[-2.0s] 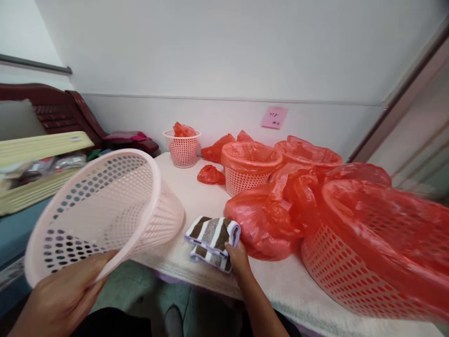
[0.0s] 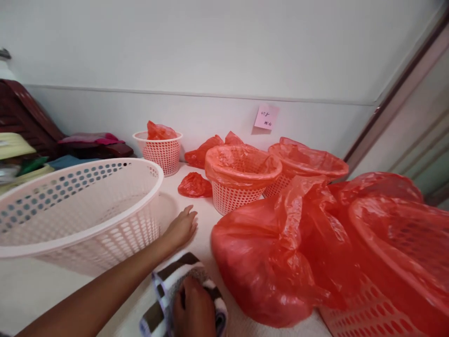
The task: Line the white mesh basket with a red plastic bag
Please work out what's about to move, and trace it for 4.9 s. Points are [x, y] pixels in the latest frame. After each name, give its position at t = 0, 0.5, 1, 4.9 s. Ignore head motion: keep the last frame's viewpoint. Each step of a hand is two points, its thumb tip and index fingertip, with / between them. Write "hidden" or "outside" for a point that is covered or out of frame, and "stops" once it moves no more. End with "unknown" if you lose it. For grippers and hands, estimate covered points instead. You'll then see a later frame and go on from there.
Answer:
red plastic bag: [195, 186] [195, 186] [191, 202] [215, 292]
brown and white striped towel: [181, 292] hidden hidden outside
left hand: [197, 223]/[198, 214] [206, 202]/[204, 197] [191, 212]/[189, 212] [113, 294]/[123, 295]

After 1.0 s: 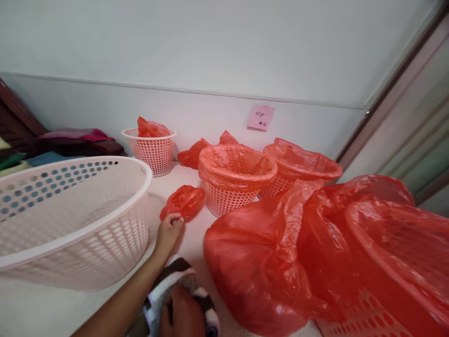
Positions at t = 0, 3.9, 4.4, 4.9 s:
red plastic bag: [183, 203] [206, 304] [189, 308] [169, 312]
left hand: [183, 215]/[181, 214] [87, 315]/[99, 314] unknown

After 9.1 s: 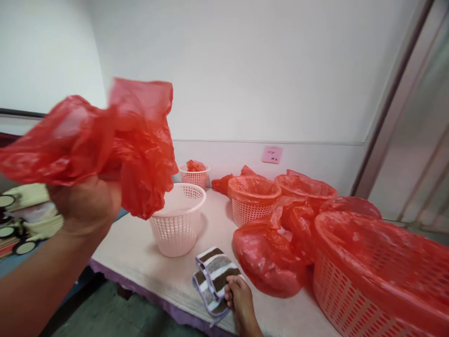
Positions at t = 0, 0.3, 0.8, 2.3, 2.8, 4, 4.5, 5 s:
white mesh basket: [175, 218] [175, 218] [175, 218] [168, 231] [173, 238] [173, 244] [167, 257] [175, 257]
red plastic bag: [109, 146] [135, 122] [179, 191] [174, 240] [180, 231] [195, 246] [193, 267] [187, 269]
brown and white striped towel: [215, 280] [217, 277] [217, 278] [228, 269] [212, 286] [212, 286] [212, 286] hidden
left hand: [92, 140]/[108, 134] [114, 115]/[137, 106] [175, 184]/[173, 184] [160, 264]/[169, 255] [176, 252]/[179, 253] [144, 273]/[148, 279] [184, 236]/[181, 237] [152, 223]/[151, 221]
right hand: [230, 280]/[228, 279] [222, 278]/[224, 282] [222, 284]/[221, 284] [239, 276]/[236, 272] [188, 222]/[193, 215] [228, 238]/[222, 229] [229, 249]/[223, 242] [234, 253]/[227, 238]

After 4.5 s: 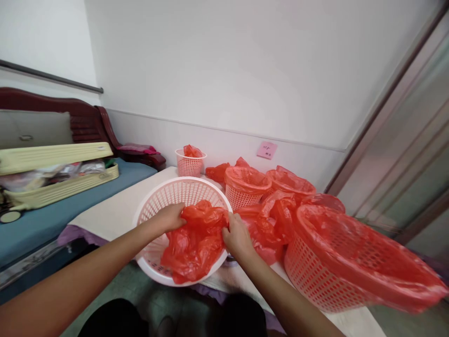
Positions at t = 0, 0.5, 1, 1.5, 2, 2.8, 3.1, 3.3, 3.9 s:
white mesh basket: [182, 229] [187, 231] [186, 230] [183, 233] [184, 231] [170, 250] [174, 251] stops
red plastic bag: [196, 241] [193, 241] [192, 238] [177, 249] [186, 248] [178, 256] [186, 252] stops
left hand: [188, 215]/[185, 215] [164, 201]/[163, 199] [200, 259]/[200, 244] [162, 270]/[166, 257] [194, 244]/[191, 245] [180, 182]/[174, 189] [182, 180]/[173, 188] stops
right hand: [228, 227]/[223, 222] [231, 231]/[225, 219] [230, 230]/[223, 218] [226, 231]/[219, 217] [223, 225]/[219, 225] [218, 228]/[217, 236] [225, 209]/[225, 213] [224, 206]/[222, 207] [221, 216]/[218, 218]

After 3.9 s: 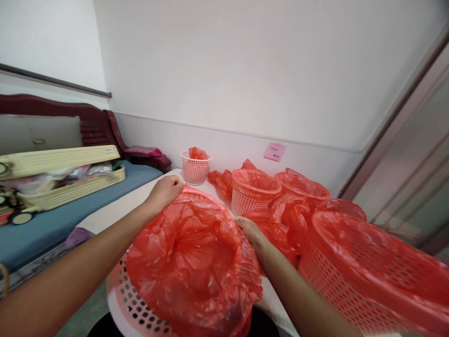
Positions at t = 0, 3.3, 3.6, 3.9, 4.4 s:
white mesh basket: [179, 264] [193, 259] [195, 249] [197, 238] [200, 226]
red plastic bag: [194, 262] [205, 254] [198, 241] [198, 228] [201, 219]
left hand: [186, 182]/[179, 191] [164, 201]/[160, 204] [158, 214]/[154, 215] [157, 217]/[154, 214] [154, 217]/[153, 219]
right hand: [230, 223]/[227, 226] [233, 210]/[231, 211] [235, 208]/[232, 209] [236, 206]/[233, 206] [234, 213]/[231, 211]

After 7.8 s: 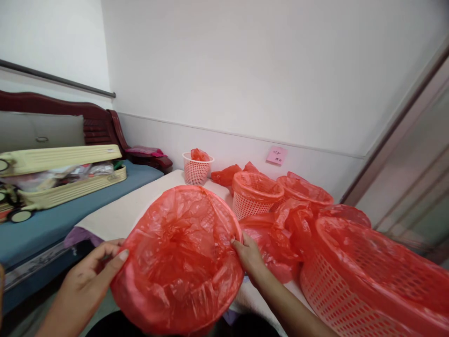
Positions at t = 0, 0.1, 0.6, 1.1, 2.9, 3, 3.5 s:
white mesh basket: [181, 261] [181, 262] [179, 265] [174, 266] stops
red plastic bag: [180, 259] [180, 260] [179, 265] [173, 266] [172, 265] stops

